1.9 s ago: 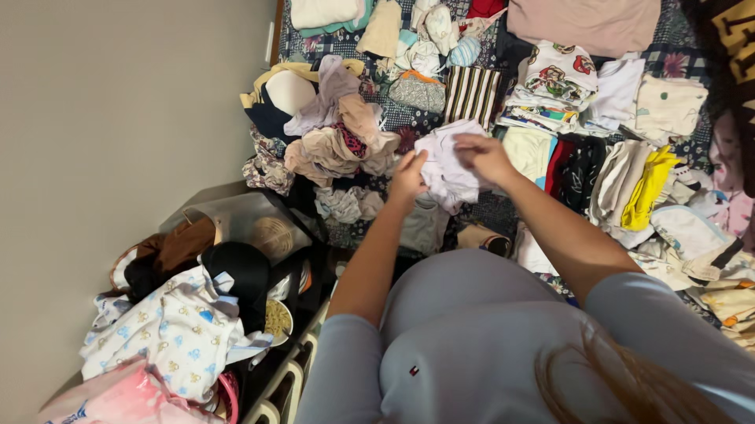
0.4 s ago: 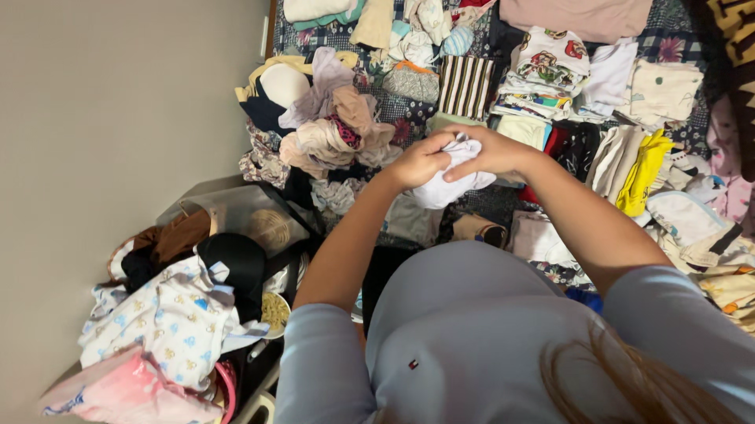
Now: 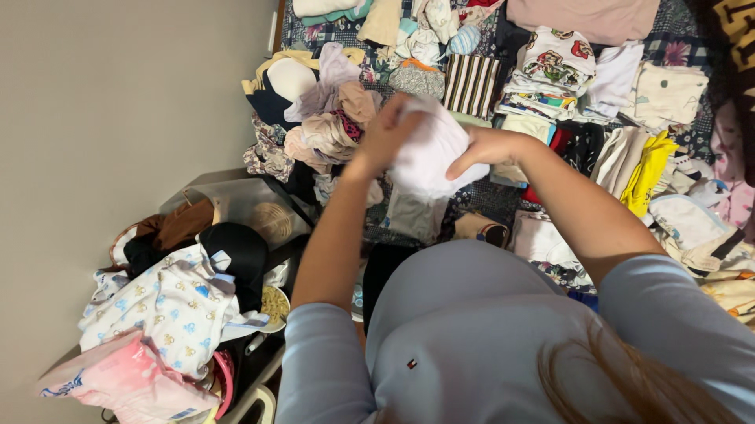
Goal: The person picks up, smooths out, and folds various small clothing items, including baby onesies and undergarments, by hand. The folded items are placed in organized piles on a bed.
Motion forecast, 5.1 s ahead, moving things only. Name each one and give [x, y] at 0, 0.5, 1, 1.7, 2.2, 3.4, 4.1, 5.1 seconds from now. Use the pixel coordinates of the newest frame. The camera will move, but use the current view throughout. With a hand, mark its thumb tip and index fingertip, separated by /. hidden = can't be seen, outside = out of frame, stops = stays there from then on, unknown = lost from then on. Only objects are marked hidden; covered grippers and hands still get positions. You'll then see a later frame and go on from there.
pale lavender underwear: [432, 150] [445, 155] [455, 141] [465, 151] [458, 138] [436, 137] [435, 166] [406, 144]
left hand: [420, 117]/[423, 111] [407, 148]/[413, 127] [422, 127]/[415, 109] [458, 148]/[455, 136] [450, 150]/[451, 142] [431, 123]/[435, 124] [419, 143]/[418, 140] [387, 138]/[386, 130]
right hand: [454, 177]/[441, 150] [477, 163]/[465, 158] [477, 155]/[471, 156] [474, 168]/[472, 166] [462, 170]/[454, 158] [445, 160]/[445, 153] [429, 164]/[429, 156] [410, 140]/[408, 132]

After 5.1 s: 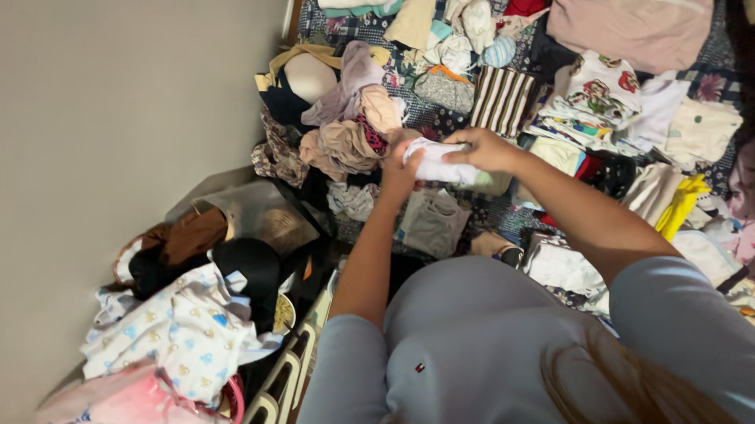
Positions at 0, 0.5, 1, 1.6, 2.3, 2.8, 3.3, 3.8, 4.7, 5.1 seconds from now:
pale lavender underwear: [440, 161] [446, 98] [431, 94] [456, 99] stops
pale lavender underwear: [349, 80] [349, 80] [349, 90] [355, 101] [433, 132] [431, 118] [470, 128] [447, 108] [473, 110] [408, 170]
left hand: [421, 154]/[419, 143] [337, 117]/[332, 108] [323, 127]/[321, 120] [327, 96]/[330, 89] [396, 143]/[394, 120] [356, 163]/[356, 162] [374, 182]/[385, 160] [346, 160]/[362, 151] [351, 187]/[348, 138] [344, 184]/[334, 187]
right hand: [448, 160]/[445, 149] [462, 93]/[459, 88] [448, 108]/[444, 79] [389, 113]/[368, 73] [437, 137]/[424, 124] [534, 75]/[520, 50] [570, 60]/[555, 36] [570, 68]/[539, 56] [600, 69]/[595, 31] [621, 65]/[624, 63]

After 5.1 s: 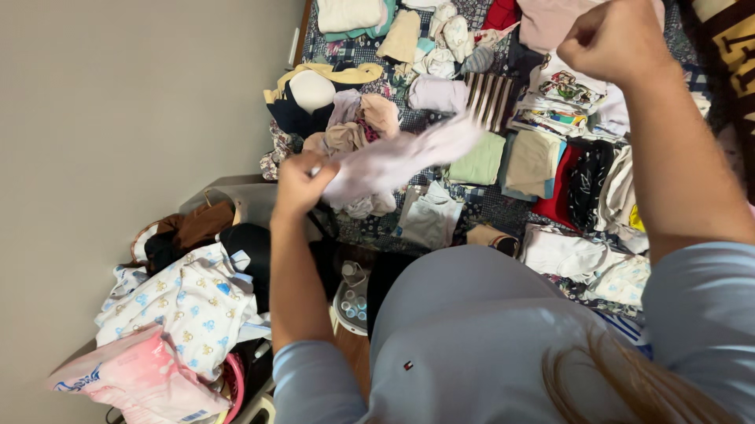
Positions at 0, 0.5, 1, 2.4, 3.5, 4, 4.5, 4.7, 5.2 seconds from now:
pale lavender underwear: [395, 159] [404, 161] [428, 122] [453, 113] [467, 160] [476, 168] [473, 163] [474, 173] [473, 173]
left hand: [333, 168]/[326, 172] [393, 151]/[398, 138] [420, 147]/[409, 123] [338, 153]/[337, 154] [446, 147]/[446, 145] [481, 140]/[480, 128] [464, 145]/[463, 120] [473, 163]/[481, 130] [479, 138]/[485, 129]
right hand: [575, 48]/[579, 48] [407, 162]/[392, 128] [431, 92]/[405, 87] [573, 59]/[571, 60] [476, 152]/[471, 138] [489, 153]/[490, 141] [485, 146]/[489, 143] [485, 167]/[490, 157] [480, 202]/[469, 187]

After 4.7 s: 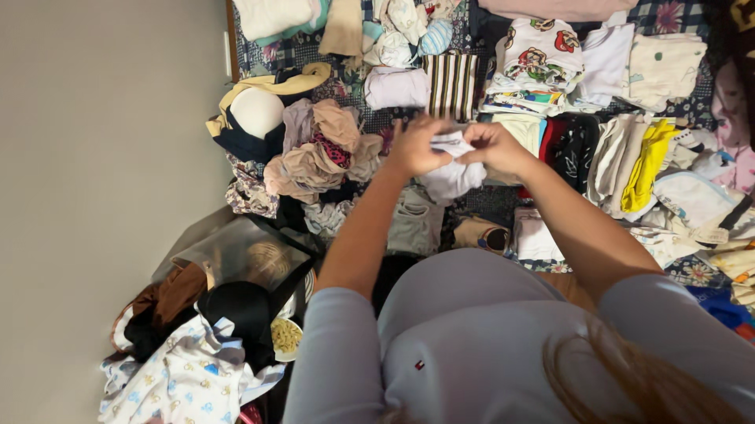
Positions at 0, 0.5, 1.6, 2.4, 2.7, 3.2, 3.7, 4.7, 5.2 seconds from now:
pale lavender underwear: [452, 167] [450, 176] [461, 156] [461, 157] [457, 155] [440, 150] [430, 157] [425, 172] [433, 184]
left hand: [449, 156]/[451, 120] [448, 145]/[454, 129] [453, 168]/[459, 148] [457, 161]/[453, 145] [449, 163]/[452, 147] [430, 149]/[431, 145] [423, 147]/[434, 142] [410, 159]/[416, 151] [422, 163]/[426, 156]
right hand: [462, 158]/[466, 146] [463, 203]/[450, 185] [476, 169]/[471, 166] [473, 176]/[467, 170] [472, 172]/[465, 169] [461, 178]/[440, 156] [443, 162]/[428, 150] [442, 195]/[440, 180] [425, 192]/[434, 181]

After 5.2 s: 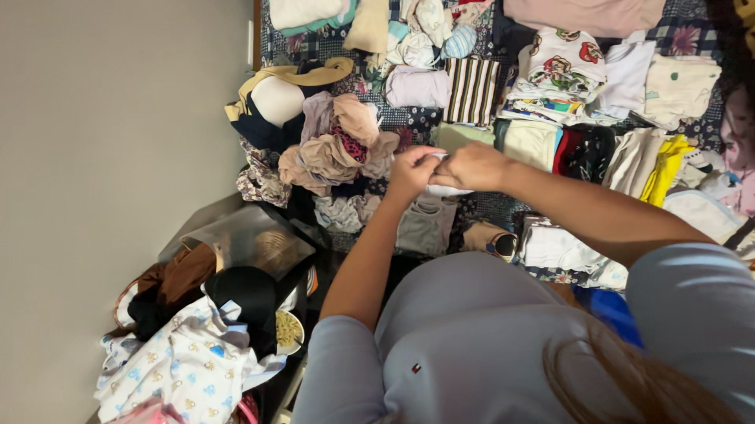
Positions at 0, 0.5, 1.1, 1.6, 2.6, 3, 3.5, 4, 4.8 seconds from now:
pale lavender underwear: [444, 179] [417, 164] [391, 120] [407, 118] hidden hidden hidden hidden hidden
pale lavender underwear: [317, 114] [317, 114] [317, 114] [296, 112] [366, 130] [416, 129] [434, 116] [449, 108] [465, 97]
left hand: [434, 158]/[439, 151] [391, 147]/[398, 130] [296, 136]/[291, 130] [282, 135]/[280, 127] [284, 167]/[279, 149] [391, 155]/[377, 142] [364, 163]/[363, 137] [326, 157]/[317, 132] [375, 157]/[364, 133]
right hand: [435, 186]/[445, 176] [400, 162]/[409, 146] [380, 118]/[386, 102] [405, 136]/[404, 123] [432, 68]/[425, 65] [427, 139]/[423, 100] [495, 39]/[472, 33] [556, 41]/[541, 27] [576, 93]/[577, 90]

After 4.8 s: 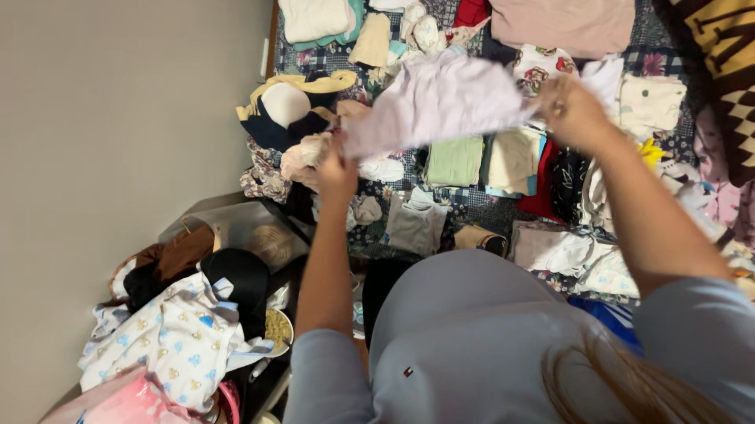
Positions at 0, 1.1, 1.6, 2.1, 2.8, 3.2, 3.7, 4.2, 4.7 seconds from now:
pale lavender underwear: [439, 102] [431, 147] [447, 140] [442, 143] [413, 152] [406, 142] [418, 150] [461, 161] [460, 161]
left hand: [354, 154]/[344, 130] [403, 193]/[394, 175] [473, 189]/[456, 161] [448, 188]/[459, 209] [420, 138]/[412, 123] [402, 114]/[402, 105] [378, 135]/[378, 108] [455, 166]/[451, 145] [451, 164]/[455, 147]
right hand: [537, 102]/[539, 100] [444, 191]/[424, 179] [475, 166]/[487, 169] [461, 174]/[477, 165] [436, 144]/[451, 113] [424, 165]/[424, 150] [463, 172]/[450, 161] [465, 178]/[465, 170] [469, 179]/[463, 178]

